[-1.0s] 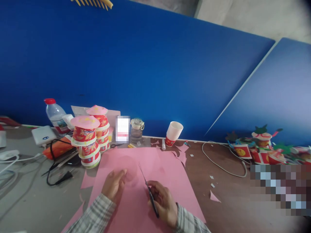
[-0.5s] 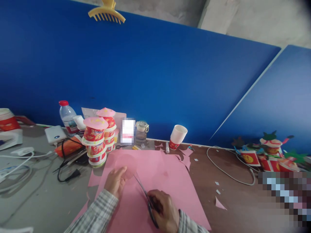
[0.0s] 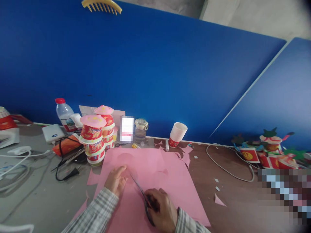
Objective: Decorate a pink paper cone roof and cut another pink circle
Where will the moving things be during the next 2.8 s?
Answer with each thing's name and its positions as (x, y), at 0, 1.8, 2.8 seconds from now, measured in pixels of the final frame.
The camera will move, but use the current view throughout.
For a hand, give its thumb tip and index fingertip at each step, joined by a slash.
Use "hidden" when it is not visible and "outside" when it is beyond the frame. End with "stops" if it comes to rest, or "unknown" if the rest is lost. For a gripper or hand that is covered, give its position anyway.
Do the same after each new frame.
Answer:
black-handled scissors: (145, 199) (158, 178) (157, 186)
pink paper circle: (126, 166) (144, 183) (135, 173)
left hand: (122, 161)/(123, 161) (145, 182)/(144, 172) (134, 170)/(132, 168)
right hand: (149, 208)/(143, 197) (150, 186)/(154, 173) (155, 195)/(154, 181)

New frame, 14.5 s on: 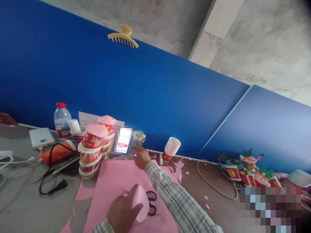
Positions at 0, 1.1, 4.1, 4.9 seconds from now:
large pink paper sheet: (130, 189) (130, 189) (146, 195) (148, 197)
right hand: (132, 154)/(132, 151) (134, 149)/(135, 144) (134, 165)/(133, 162) (128, 155)/(128, 152)

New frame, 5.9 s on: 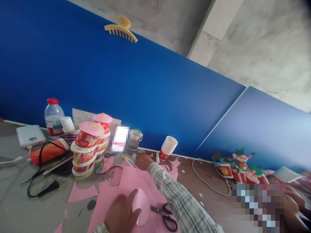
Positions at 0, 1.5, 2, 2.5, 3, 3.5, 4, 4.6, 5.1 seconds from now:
white marker with pale yellow cap: (133, 159) (132, 195) (132, 196) (131, 195) (121, 179) (133, 158) stops
left hand: (140, 208)/(137, 191) (135, 194)/(138, 195) (136, 195)/(139, 196) (135, 193)/(137, 193) (127, 184)/(128, 181) (128, 187)/(129, 183) (130, 189)/(132, 191) (140, 205)/(140, 209) (138, 206)/(139, 208)
right hand: (135, 160)/(136, 157) (137, 168)/(136, 161) (138, 174)/(135, 165) (134, 177)/(133, 160) (127, 198)/(124, 187) (136, 162)/(136, 159) (142, 160)/(143, 158) (155, 161)/(155, 159) (154, 153)/(154, 151)

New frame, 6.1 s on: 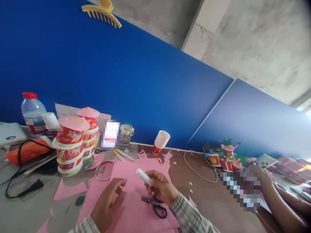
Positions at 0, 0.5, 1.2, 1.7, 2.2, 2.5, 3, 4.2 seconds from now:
white glue stick: (144, 177) (130, 192) (151, 182) (145, 191) (151, 187) (155, 183) (158, 180) (158, 181)
left hand: (126, 193)/(127, 182) (130, 197)/(131, 191) (128, 205)/(135, 193) (128, 206)/(132, 202) (126, 229)/(134, 200) (128, 204)/(130, 204) (129, 213)/(131, 199) (115, 230)/(125, 217)
right hand: (148, 180)/(145, 175) (137, 200)/(132, 196) (159, 180)/(155, 180) (145, 194)/(142, 193) (155, 185)/(150, 185) (160, 180)/(154, 182) (163, 177)/(157, 179) (164, 177)/(158, 178)

